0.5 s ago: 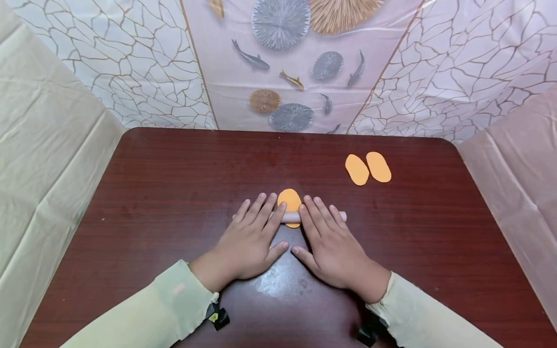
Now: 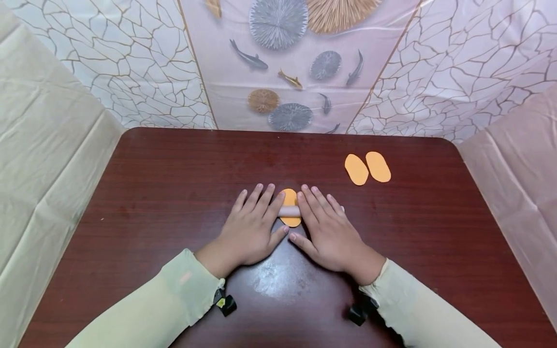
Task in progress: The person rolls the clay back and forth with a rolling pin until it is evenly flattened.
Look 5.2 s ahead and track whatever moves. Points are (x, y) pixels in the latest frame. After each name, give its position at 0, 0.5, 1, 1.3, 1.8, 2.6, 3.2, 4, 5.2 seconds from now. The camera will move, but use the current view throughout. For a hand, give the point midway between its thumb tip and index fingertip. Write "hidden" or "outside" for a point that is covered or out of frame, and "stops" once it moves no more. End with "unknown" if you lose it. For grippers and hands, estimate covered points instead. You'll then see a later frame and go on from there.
pale pink rolling pin: (290, 212) (290, 204) (290, 196) (290, 193) (290, 188) (289, 179) stops
flat orange clay oval: (290, 205) (290, 205) (290, 205) (290, 205) (290, 205) (290, 205) (290, 205) (287, 205) (330, 152)
left hand: (293, 209) (294, 199) (294, 191) (292, 185) (292, 179) (291, 176) stops

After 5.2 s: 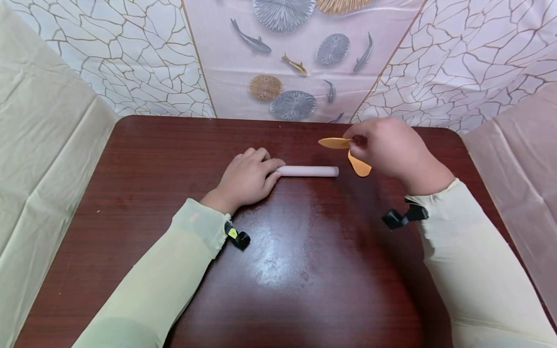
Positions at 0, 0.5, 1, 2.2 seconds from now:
flat orange clay oval: (336, 143) (336, 141) (332, 153) (334, 156)
right hand: (358, 143) (358, 142) (352, 167) (350, 170)

